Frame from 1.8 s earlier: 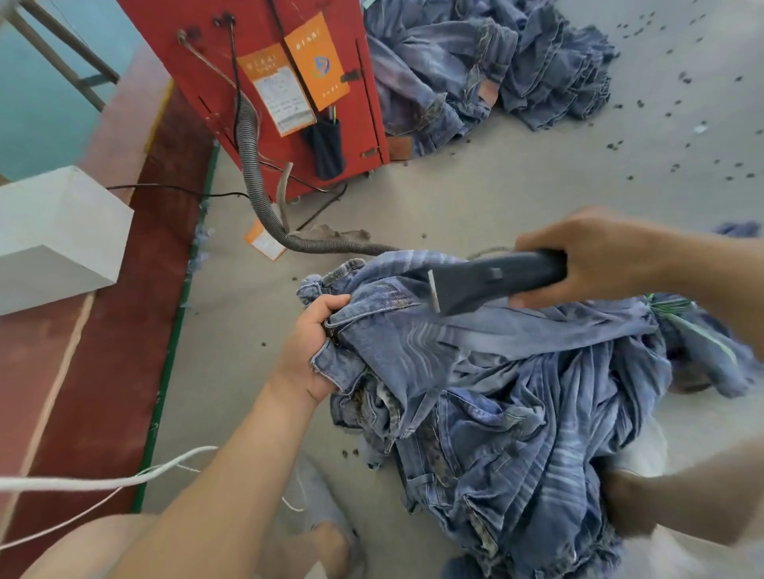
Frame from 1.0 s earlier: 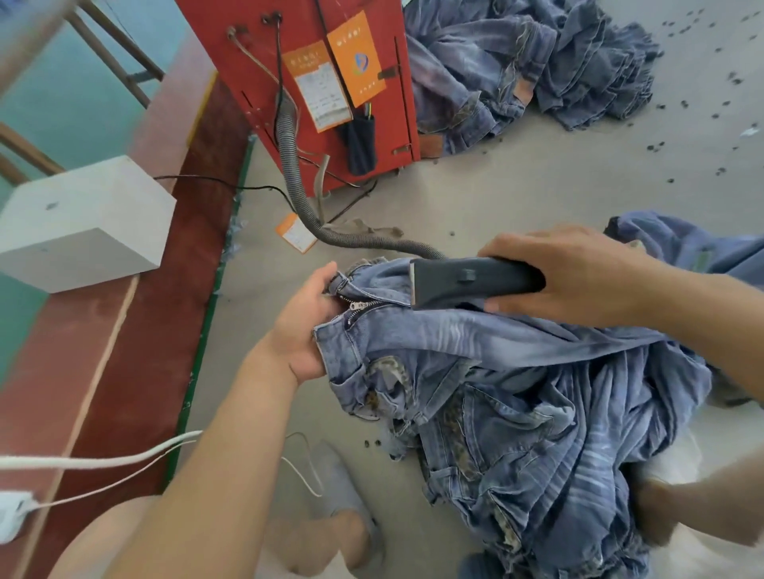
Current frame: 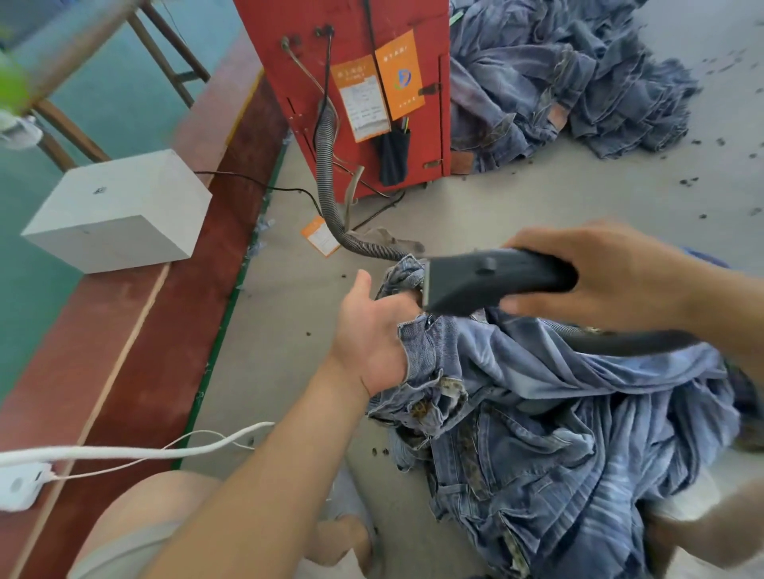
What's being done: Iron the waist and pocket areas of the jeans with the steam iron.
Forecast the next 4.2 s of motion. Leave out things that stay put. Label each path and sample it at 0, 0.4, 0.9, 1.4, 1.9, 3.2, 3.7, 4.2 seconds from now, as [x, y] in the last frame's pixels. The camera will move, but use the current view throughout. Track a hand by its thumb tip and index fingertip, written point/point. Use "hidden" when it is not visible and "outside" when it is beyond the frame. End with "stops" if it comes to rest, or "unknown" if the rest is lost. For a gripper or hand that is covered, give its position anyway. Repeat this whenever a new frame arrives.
black handheld iron with hose: [499, 278] [518, 238] [533, 227] [533, 272] [583, 210] [493, 291] [554, 303] [556, 313]
blue jeans with leather patch: [489, 349] [482, 340] [487, 339] [468, 341] [496, 355] [505, 412] [505, 405] [485, 409]
left hand: [378, 264]/[465, 285] [380, 259]/[469, 287] [370, 255]/[458, 284] [354, 253]/[424, 277] [417, 384]/[433, 376] [423, 396]/[445, 348] [419, 392]/[437, 346] [400, 353]/[431, 365]
right hand: [505, 304]/[500, 274] [520, 262]/[531, 243] [534, 246]/[552, 236] [537, 290]/[542, 273] [586, 238]/[589, 204] [500, 327]/[493, 292] [567, 332]/[544, 300] [569, 335]/[549, 306]

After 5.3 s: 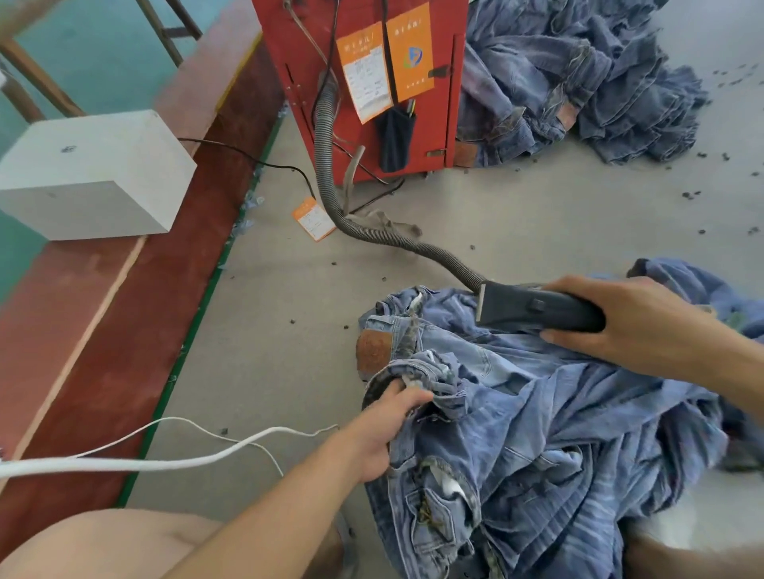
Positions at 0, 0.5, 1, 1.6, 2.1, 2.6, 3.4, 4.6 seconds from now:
black handheld iron with hose: [540, 309] [498, 202] [501, 267] [518, 310] [619, 315] [615, 382] [507, 394] [545, 376]
blue jeans with leather patch: [483, 454] [566, 404] [622, 438] hidden hidden hidden hidden hidden
light blue jeans with camouflage trim: [442, 338] [442, 338] [442, 338] [470, 346] [585, 521] [527, 504] [510, 505] [503, 525]
left hand: [438, 383]/[429, 378] [533, 336]/[549, 351] [461, 390]/[470, 404] [392, 310]/[387, 322] [420, 442]/[422, 413] [416, 405]/[426, 405] [422, 429]/[434, 390] [400, 444]/[416, 410]
right hand: [544, 336]/[535, 300] [500, 233]/[506, 204] [511, 284]/[503, 261] [522, 325]/[540, 303] [631, 348]/[646, 328] [615, 417]/[634, 369] [506, 414]/[500, 373] [546, 383]/[538, 352]

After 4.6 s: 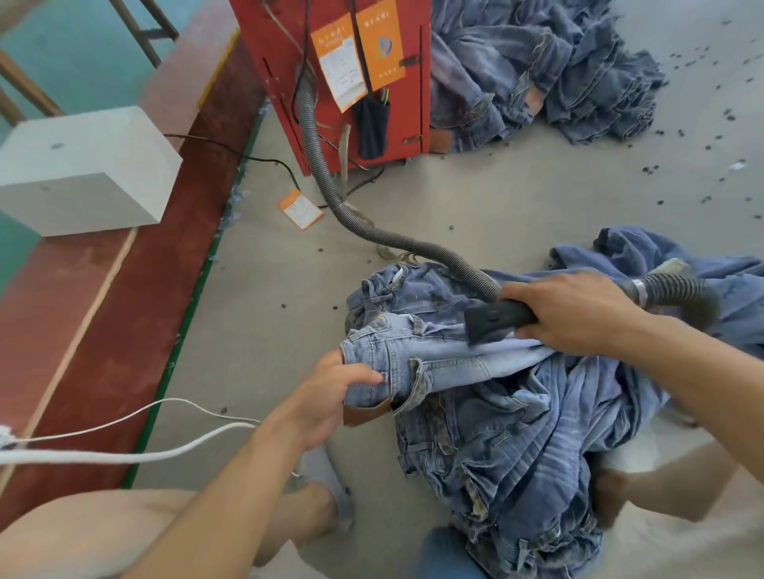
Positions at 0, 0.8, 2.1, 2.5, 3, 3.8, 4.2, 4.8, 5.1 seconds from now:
black handheld iron with hose: [506, 318] [466, 261] [454, 264] [494, 283] [507, 294] [496, 272] [492, 258] [463, 242] [470, 240]
light blue jeans with camouflage trim: [436, 357] [442, 360] [451, 338] [440, 329] [444, 333] [435, 347] [436, 320] [426, 295] [421, 298]
left hand: [383, 382]/[396, 356] [385, 370]/[401, 363] [352, 277]/[436, 296] [397, 330]/[408, 321] [402, 338]/[408, 326] [383, 368]/[385, 351] [436, 298]/[448, 294] [443, 290]/[434, 313] [388, 286]/[391, 297]
right hand: [507, 324]/[500, 298] [470, 284]/[466, 252] [458, 290]/[459, 260] [499, 304]/[500, 279] [512, 313]/[511, 289] [513, 306]/[492, 249] [443, 294]/[471, 302] [439, 271]/[456, 280] [446, 266]/[462, 276]

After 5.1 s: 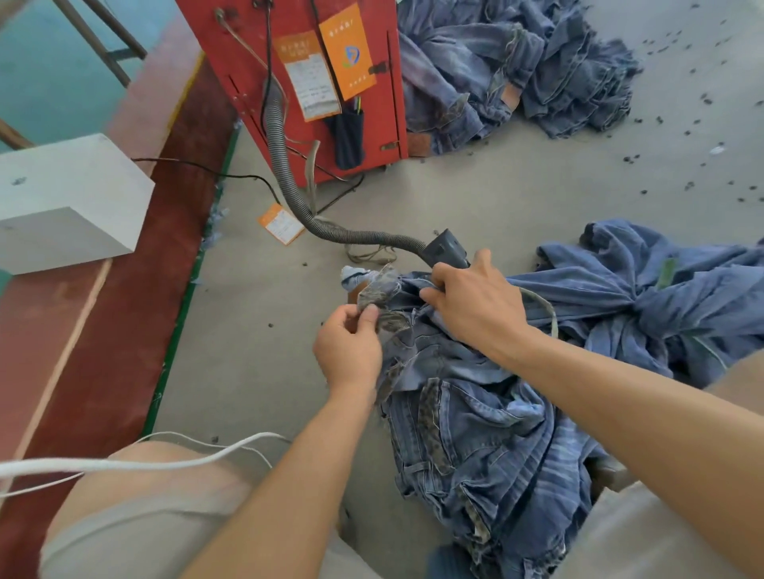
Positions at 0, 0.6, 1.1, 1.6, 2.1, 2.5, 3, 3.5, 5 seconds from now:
black handheld iron with hose: [449, 254] [451, 272] [464, 334] [466, 287] [475, 312] [468, 318] [471, 281] [491, 285] [503, 271]
light blue jeans with camouflage trim: [403, 316] [409, 321] [406, 323] [427, 334] [424, 337] [420, 342] [434, 341] [429, 341] [443, 339]
left hand: [368, 307]/[372, 319] [379, 300]/[392, 291] [386, 305]/[395, 297] [388, 302]/[404, 295] [395, 303]/[411, 298] [393, 306]/[413, 303] [394, 318]/[416, 307] [395, 302]/[409, 311] [424, 340]/[425, 346]
right hand: [426, 283]/[443, 292] [430, 307]/[445, 303] [467, 352]/[484, 333] [463, 303]/[492, 295] [476, 322]/[500, 314] [468, 332]/[491, 312] [472, 297]/[493, 284] [493, 304]/[509, 285] [496, 282]/[512, 276]

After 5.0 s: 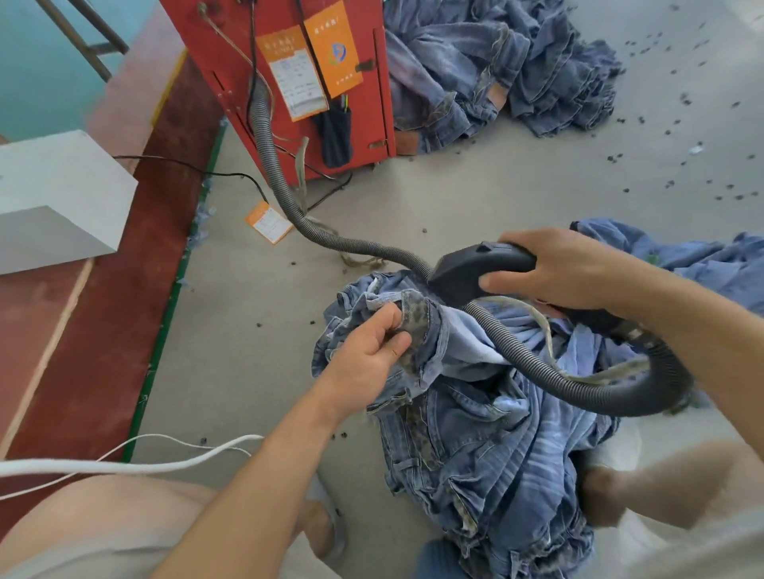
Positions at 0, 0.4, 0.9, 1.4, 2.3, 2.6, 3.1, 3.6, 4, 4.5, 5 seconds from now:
black handheld iron with hose: [487, 269] [489, 282] [471, 281] [463, 264] [454, 298] [457, 313] [461, 271] [482, 245] [449, 265] [498, 253] [471, 324]
light blue jeans with camouflage trim: [430, 337] [433, 337] [439, 340] [437, 339] [431, 349] [419, 344] [430, 342] [432, 334] [430, 331] [422, 334] [404, 339]
left hand: [411, 337]/[411, 343] [406, 345]/[392, 353] [421, 361]/[409, 368] [415, 348]/[426, 354] [403, 318]/[398, 329] [387, 307]/[394, 309] [388, 312]/[404, 312] [385, 295]/[414, 290] [410, 296]/[415, 302] [386, 282]/[413, 294] [397, 308]/[384, 299]
right hand: [481, 280]/[496, 274] [485, 288]/[491, 286] [469, 287]/[475, 290] [461, 275]/[476, 272] [455, 310]/[477, 297] [457, 324]/[478, 314] [454, 279]/[474, 275] [469, 265]/[463, 223] [453, 289]/[431, 233] [487, 272]/[484, 220] [474, 339]/[477, 324]

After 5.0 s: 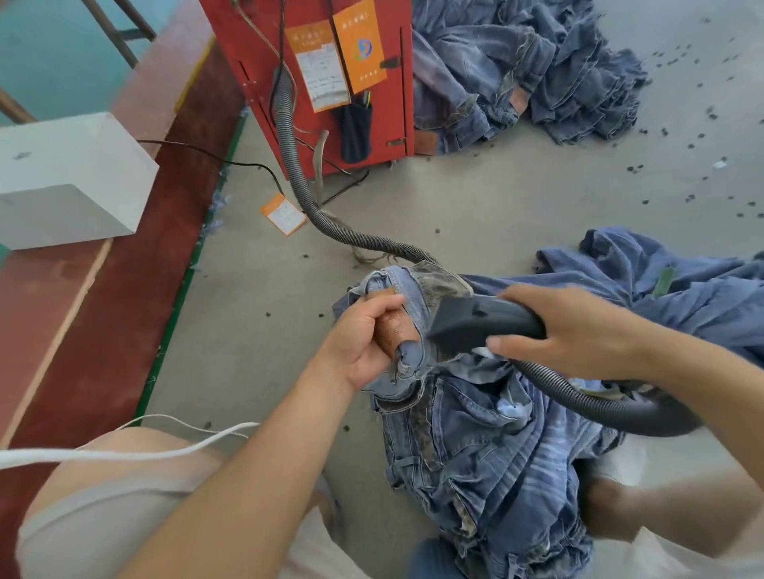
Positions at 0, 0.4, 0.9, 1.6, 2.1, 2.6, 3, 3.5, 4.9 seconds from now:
black handheld iron with hose: [486, 322] [508, 248] [474, 244] [492, 209] [491, 282] [496, 291] [501, 251] [468, 272] [471, 274]
light blue jeans with camouflage trim: [415, 334] [428, 330] [427, 326] [419, 328] [425, 334] [421, 336] [430, 330] [427, 341] [410, 360]
left hand: [410, 303]/[398, 294] [374, 294]/[379, 285] [409, 312]/[421, 282] [391, 376]/[367, 353] [374, 285]/[394, 296] [397, 300]/[416, 288] [409, 310]/[427, 286] [426, 319]/[449, 306] [330, 324]/[331, 328]
right hand: [488, 337]/[491, 323] [491, 278]/[494, 215] [462, 279]/[442, 235] [509, 243]/[511, 169] [495, 310]/[501, 268] [504, 315]/[502, 285] [500, 273]/[515, 259] [423, 324]/[470, 235] [470, 312]/[474, 252]

